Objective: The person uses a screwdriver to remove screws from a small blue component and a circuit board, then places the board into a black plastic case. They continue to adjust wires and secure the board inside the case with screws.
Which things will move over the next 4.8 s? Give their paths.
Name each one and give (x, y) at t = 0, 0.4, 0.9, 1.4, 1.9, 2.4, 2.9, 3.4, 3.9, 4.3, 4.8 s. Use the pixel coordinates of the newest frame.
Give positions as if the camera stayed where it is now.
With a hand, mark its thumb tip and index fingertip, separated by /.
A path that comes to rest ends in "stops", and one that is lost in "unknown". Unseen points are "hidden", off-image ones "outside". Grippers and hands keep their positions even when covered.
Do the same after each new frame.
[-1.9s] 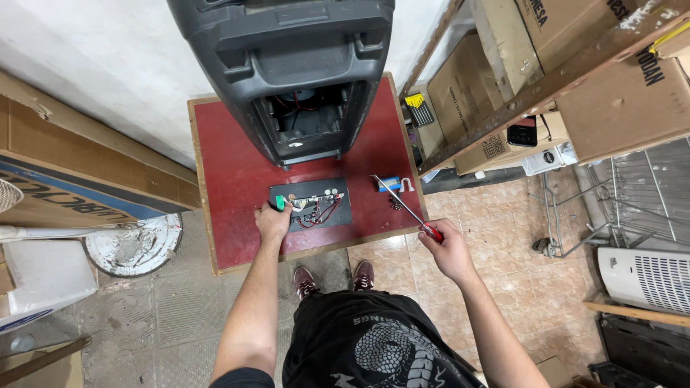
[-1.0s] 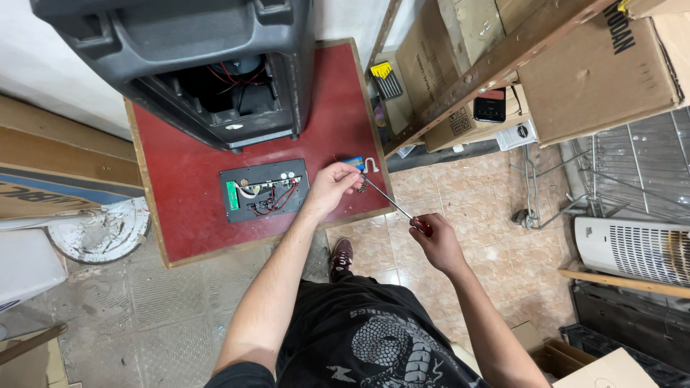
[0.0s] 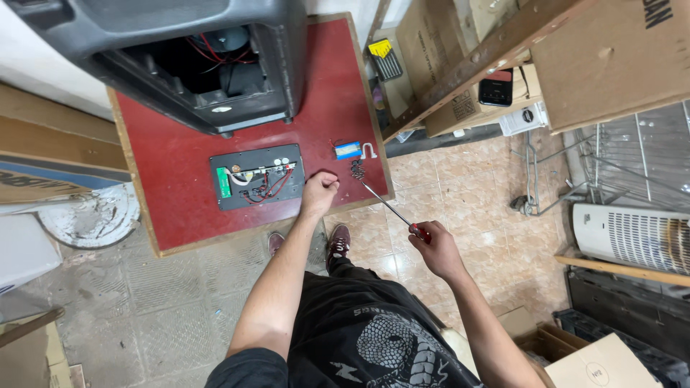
red-handled screwdriver: (395, 211) (340, 206) (271, 200) (228, 197) (228, 197) (230, 197) (229, 195) (229, 195) (226, 195) (211, 201) (194, 203)
left hand: (338, 184)/(336, 178) (272, 197)/(273, 195) (228, 203)/(222, 192) (236, 200)/(221, 187) (236, 199)/(222, 185) (230, 199)/(221, 184) (229, 196)/(228, 183) (229, 195)/(235, 189) (229, 195)/(236, 189) (233, 194)/(239, 187) (236, 192)/(241, 185)
right hand: (411, 238)/(414, 230) (358, 228)/(362, 218) (285, 208)/(290, 194) (238, 196)/(247, 193) (237, 197)/(246, 193) (237, 196)/(246, 192) (237, 194)/(245, 190) (236, 194)/(245, 190) (233, 195)/(240, 188) (221, 207)/(219, 201) (190, 211)/(189, 182)

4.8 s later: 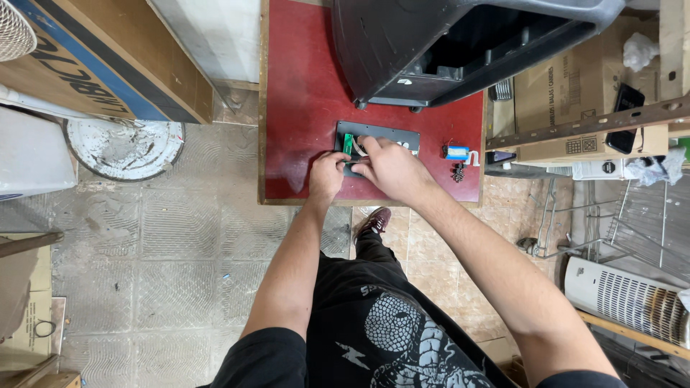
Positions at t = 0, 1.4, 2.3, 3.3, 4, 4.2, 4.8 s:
red-handled screwdriver: (361, 162) (358, 161) (357, 161) (356, 160) (390, 163) (401, 169) (389, 168)
left hand: (343, 163)/(350, 157) (344, 163)/(351, 157) (345, 163)/(351, 157) (344, 162)/(351, 157) (348, 162)/(347, 158) (350, 158)/(344, 154) (400, 165)/(401, 162)
right hand: (356, 168)/(360, 141) (360, 169)/(365, 142) (363, 163)/(376, 156) (369, 164)/(369, 159) (413, 174)/(412, 165) (422, 179)/(421, 171) (399, 186)/(404, 182)

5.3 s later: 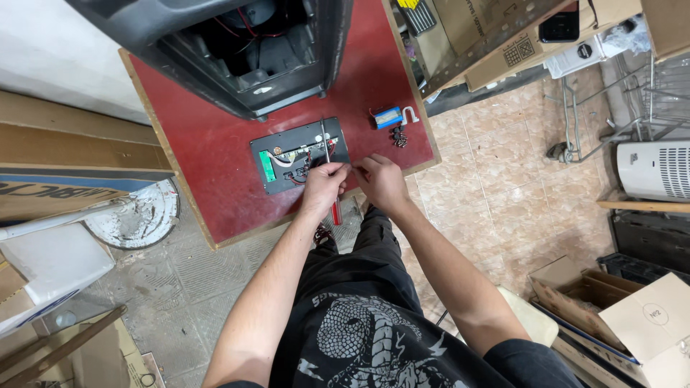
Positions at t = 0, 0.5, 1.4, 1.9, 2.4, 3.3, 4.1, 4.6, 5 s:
red-handled screwdriver: (330, 172) (318, 179) (308, 174) (324, 169) (324, 169) (309, 156) (310, 154) (318, 149) (334, 150)
black control panel with circuit board and wires: (300, 155) (300, 155) (300, 155) (300, 155) (300, 155) (300, 155) (300, 159) (282, 165) (287, 176)
small green circuit board: (267, 166) (267, 166) (267, 166) (266, 164) (270, 157) (311, 179) (316, 180) (306, 178) (290, 206)
left hand: (349, 167)/(351, 164) (336, 175)/(336, 172) (322, 176)/(319, 171) (276, 175)/(265, 175) (281, 163)/(271, 162) (306, 181)/(303, 170) (276, 165)/(267, 162) (272, 160)/(268, 148) (286, 167)/(286, 170)
right hand: (355, 169)/(356, 167) (406, 144)/(407, 138) (318, 197)/(319, 181) (338, 189)/(336, 177) (344, 193)/(341, 185) (316, 177)/(316, 161) (323, 175)/(320, 158) (336, 174)/(331, 154) (351, 178)/(347, 159)

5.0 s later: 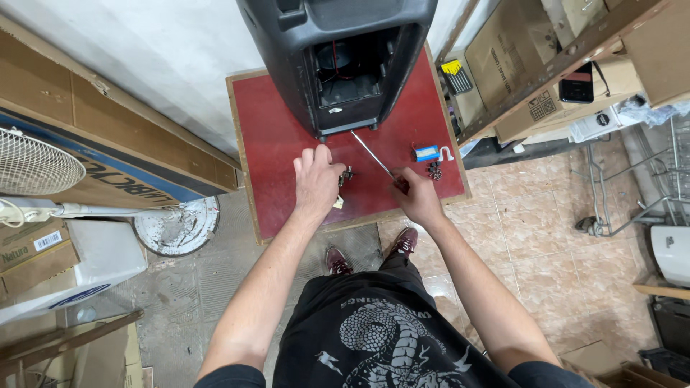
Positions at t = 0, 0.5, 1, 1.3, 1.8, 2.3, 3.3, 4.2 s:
red-handled screwdriver: (381, 164) (386, 163) (405, 155) (417, 144) (439, 128) (433, 131) (438, 117) (437, 112)
black control panel with circuit board and wires: (340, 178) (345, 178) (344, 177) (355, 143) (364, 101) (367, 98) stops
small green circuit board: (339, 202) (324, 184) (309, 167) (312, 139) (319, 119) (328, 117) (320, 115) (323, 113)
left hand: (340, 171)/(339, 174) (340, 165)/(332, 170) (334, 172)/(330, 162) (341, 150)/(339, 137) (357, 118)/(356, 106) (371, 116)/(357, 93) (371, 111)/(359, 88) (372, 106)/(369, 80)
right hand: (391, 189)/(390, 172) (398, 187)/(396, 172) (420, 181)/(416, 165) (429, 174)/(426, 156) (452, 161)/(450, 144) (453, 154)/(446, 134) (480, 122)/(467, 104) (481, 112)/(470, 117)

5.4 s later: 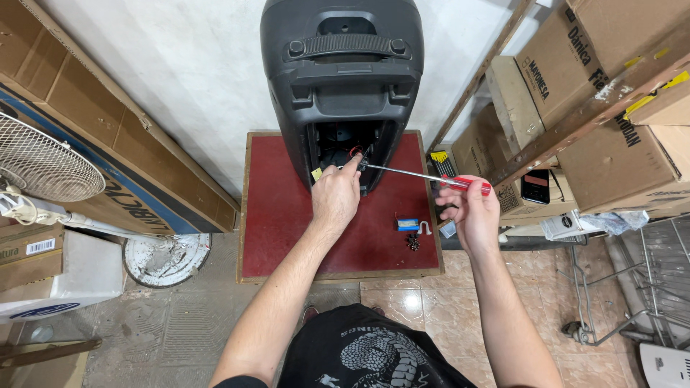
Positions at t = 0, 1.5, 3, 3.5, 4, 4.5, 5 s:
red-handled screwdriver: (429, 178) (418, 192) (423, 187) stops
right hand: (481, 180)/(460, 177) (442, 201)/(441, 187) (443, 203)/(447, 189) (440, 208)/(445, 192) (440, 210)/(445, 194) (452, 198)/(454, 180) (445, 205)/(450, 193)

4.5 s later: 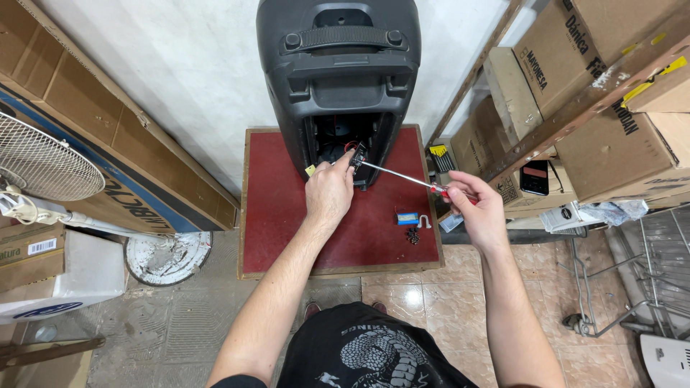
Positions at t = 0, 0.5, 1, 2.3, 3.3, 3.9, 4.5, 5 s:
red-handled screwdriver: (420, 183) (421, 181) (421, 184) (423, 231) (422, 266) (445, 263) (460, 264) (470, 272)
black control panel with circuit board and wires: (354, 161) (355, 160) (355, 161) (342, 219) (343, 224) stops
small green circuit board: (310, 170) (311, 170) (310, 171) hidden (332, 240) (335, 247) stops
left hand: (351, 170)/(354, 153) (352, 170)/(354, 152) (350, 171)/(352, 153) (345, 232)/(355, 227) (350, 255)/(360, 249) (394, 241)/(387, 231) (411, 246)/(405, 239) (415, 242)/(417, 232)
right hand: (451, 191)/(453, 173) (443, 198)/(449, 186) (444, 199)/(452, 189) (445, 248)/(452, 241) (438, 282)/(444, 276) (463, 278)/(468, 271) (482, 278)/(486, 271) (490, 283)/(493, 278)

